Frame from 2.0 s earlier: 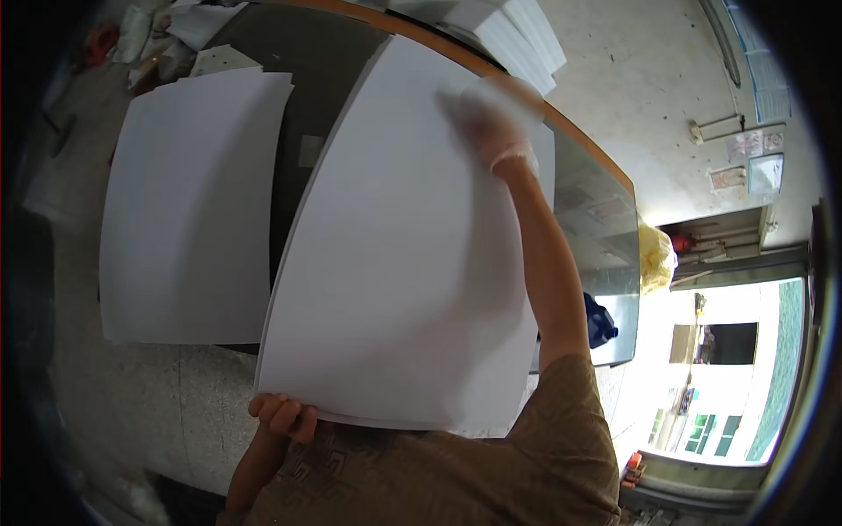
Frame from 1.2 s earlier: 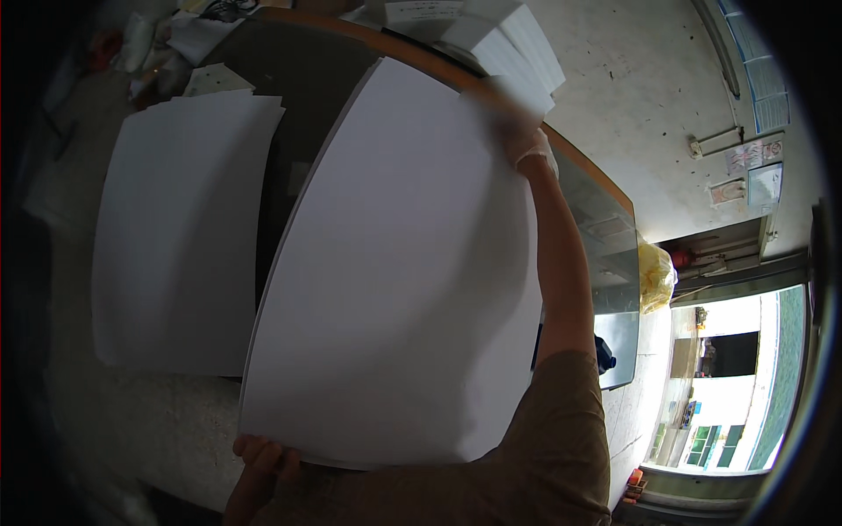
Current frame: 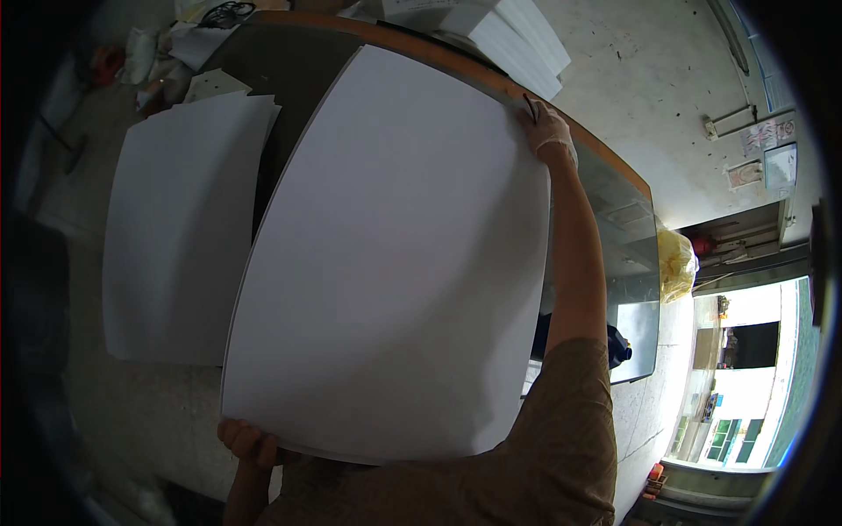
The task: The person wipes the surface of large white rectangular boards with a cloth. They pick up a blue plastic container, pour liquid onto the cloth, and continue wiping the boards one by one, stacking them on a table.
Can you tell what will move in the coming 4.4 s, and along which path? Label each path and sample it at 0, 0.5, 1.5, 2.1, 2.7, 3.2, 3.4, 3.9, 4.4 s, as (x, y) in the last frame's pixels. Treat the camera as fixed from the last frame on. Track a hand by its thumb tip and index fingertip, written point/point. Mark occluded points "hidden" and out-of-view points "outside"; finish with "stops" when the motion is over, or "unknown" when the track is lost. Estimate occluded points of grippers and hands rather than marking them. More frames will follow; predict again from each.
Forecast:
grey wiping cloth: (533, 110) (484, 405) (522, 412) (564, 439) (523, 440) (522, 432) (509, 432) (277, 404) (281, 372)
large white board: (395, 256) (395, 256) (395, 279) (428, 273) (349, 243) (141, 205) (172, 222) (176, 235) (176, 235)
left hand: (289, 447)/(270, 438) (294, 431)/(276, 414) (246, 407)/(211, 368) (266, 417)/(230, 387) (236, 391)/(239, 361) (138, 346)/(139, 336) (161, 335)/(164, 328) (262, 424)/(256, 424) (320, 433)/(313, 433)
right hand: (517, 110)/(533, 102) (462, 424)/(483, 397) (538, 399)/(530, 377) (603, 434)/(598, 397) (564, 432)/(549, 406) (566, 422)/(545, 395) (519, 437)/(521, 390) (307, 418)/(257, 402) (300, 384)/(268, 353)

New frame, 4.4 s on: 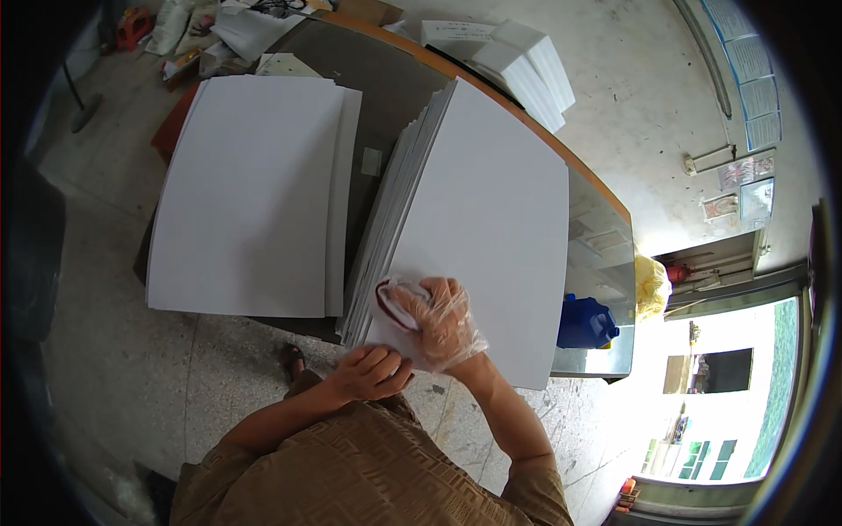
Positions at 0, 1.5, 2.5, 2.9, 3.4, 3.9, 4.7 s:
grey wiping cloth: (400, 304) (485, 142) (528, 155) (529, 198) (544, 250) (546, 215) (565, 383)
large white board: (480, 230) (480, 230) (480, 230) (480, 230) (480, 230) (480, 230) (484, 247)
left hand: (407, 371)/(409, 368) (401, 380)/(395, 383) (399, 388)/(389, 383) (396, 383)/(383, 374) (393, 395)/(381, 379) (390, 375)/(382, 368) (379, 346)/(366, 323)
right hand: (408, 319)/(400, 283) (481, 156)/(486, 137) (523, 166)/(530, 153) (526, 215)/(533, 195) (537, 262)/(546, 237) (540, 230)/(550, 211) (591, 372)/(579, 357)

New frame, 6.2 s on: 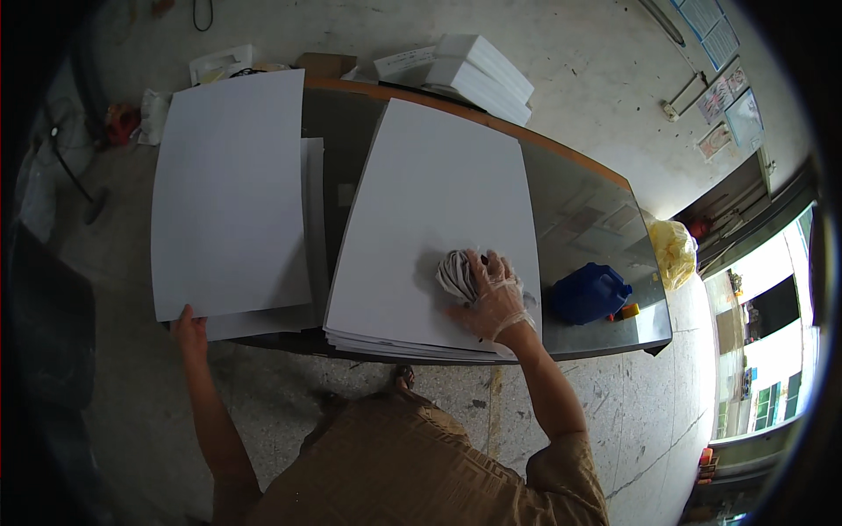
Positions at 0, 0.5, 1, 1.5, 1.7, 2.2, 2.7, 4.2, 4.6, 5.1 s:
grey wiping cloth: (458, 274) (391, 269) (354, 310) (396, 153) (406, 104) (404, 304) (443, 133) (505, 259) (513, 282) (501, 162)
large white board: (230, 195) (234, 237) stops
left hand: (186, 305)/(183, 298) (192, 316)/(186, 315) (381, 354)/(379, 341) (380, 352)/(381, 352) (377, 359)/(379, 361) (372, 358)/(371, 354) (376, 372)/(370, 371) (360, 373)/(349, 357) (359, 375)/(349, 360) (351, 371)/(345, 364)
right hand: (464, 298)/(475, 249) (408, 299)/(393, 253) (374, 333)/(345, 290) (411, 163)/(396, 140) (412, 114)/(407, 96) (413, 319)/(402, 282) (454, 144)/(448, 125) (502, 272)/(508, 243) (515, 291)/(516, 261) (503, 171)/(507, 155)

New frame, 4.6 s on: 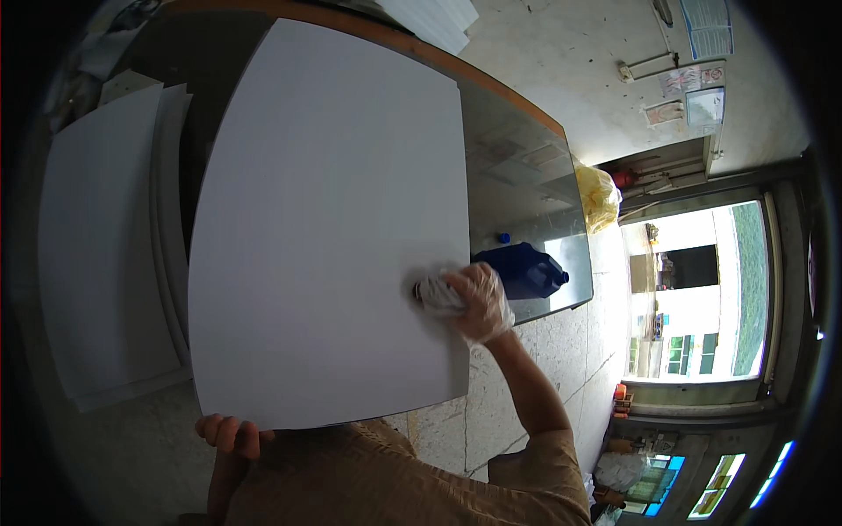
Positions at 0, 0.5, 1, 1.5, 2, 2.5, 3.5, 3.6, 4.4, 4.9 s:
grey wiping cloth: (439, 293) (437, 114) (404, 438) (394, 340) (388, 340) (490, 346) (275, 318) (275, 317) (235, 359) (224, 236)
large white board: (331, 226) (331, 226) (331, 226) (320, 223) (318, 229) (134, 157) (109, 244) (109, 246) (103, 251) (103, 251)
left hand: (265, 436)/(249, 425) (255, 431)/(246, 430) (248, 422)/(235, 410) (242, 422)/(204, 396) (252, 427)/(240, 386) (72, 376)/(61, 350) (87, 370)/(92, 365) (88, 369)/(94, 366) (282, 409)/(267, 397) (299, 416)/(282, 405)
right hand: (440, 301)/(445, 269) (437, 127)/(447, 105) (402, 441)/(413, 419) (404, 357)/(412, 322) (390, 359)/(407, 322) (537, 318)/(494, 317) (291, 338)/(274, 301) (292, 338)/(275, 301) (263, 377)/(231, 343) (247, 253)/(222, 207)

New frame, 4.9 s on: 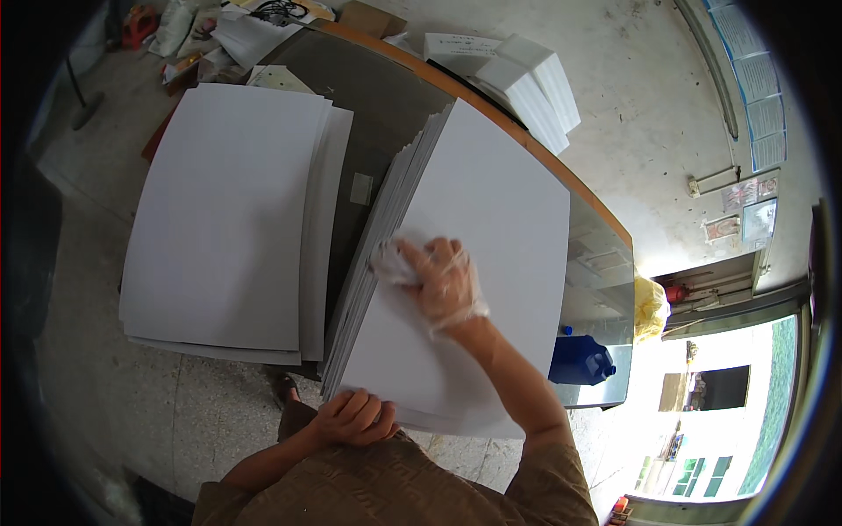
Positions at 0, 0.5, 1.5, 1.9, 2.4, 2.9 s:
grey wiping cloth: (393, 260) (475, 104) (499, 124) (477, 404) (526, 147) (505, 425)
left hand: (397, 422)/(389, 409) (398, 428)/(388, 413) (391, 431)/(379, 419) (387, 432)/(376, 413) (382, 443)/(367, 428) (376, 438)/(367, 411)
right hand: (406, 280)/(403, 238) (467, 107)/(479, 98) (494, 130)/(504, 118) (473, 413)/(485, 386) (521, 154)/(533, 142) (499, 431)/(514, 406)

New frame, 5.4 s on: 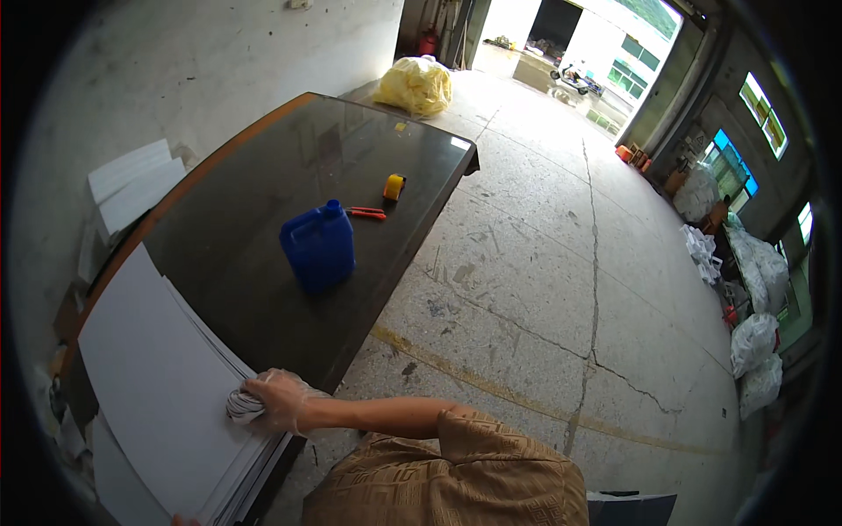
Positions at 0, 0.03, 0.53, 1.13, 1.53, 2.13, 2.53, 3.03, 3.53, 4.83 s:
grey wiping cloth: (245, 405) (244, 402) (223, 388) (241, 410) (298, 371) (342, 404) (352, 397) (372, 379) (409, 373) (422, 294)
large white board: (160, 388) (160, 388) (144, 378) (147, 396) (120, 486) (163, 504) (163, 509) (166, 508) (146, 504) hidden
left hand: (195, 519)/(176, 512) (197, 518)/(177, 511) (197, 510)/(168, 507) (159, 485)/(154, 475) outside outside outside outside outside (309, 223)/(308, 217)
right hand: (258, 424)/(246, 387) (256, 422)/(246, 386) (210, 413)/(198, 381) (232, 422)/(221, 393) (282, 369)/(269, 338) (322, 402)/(316, 369) (335, 396)/(332, 364) (353, 380)/(360, 352) (428, 352)/(401, 354) (439, 284)/(419, 282)

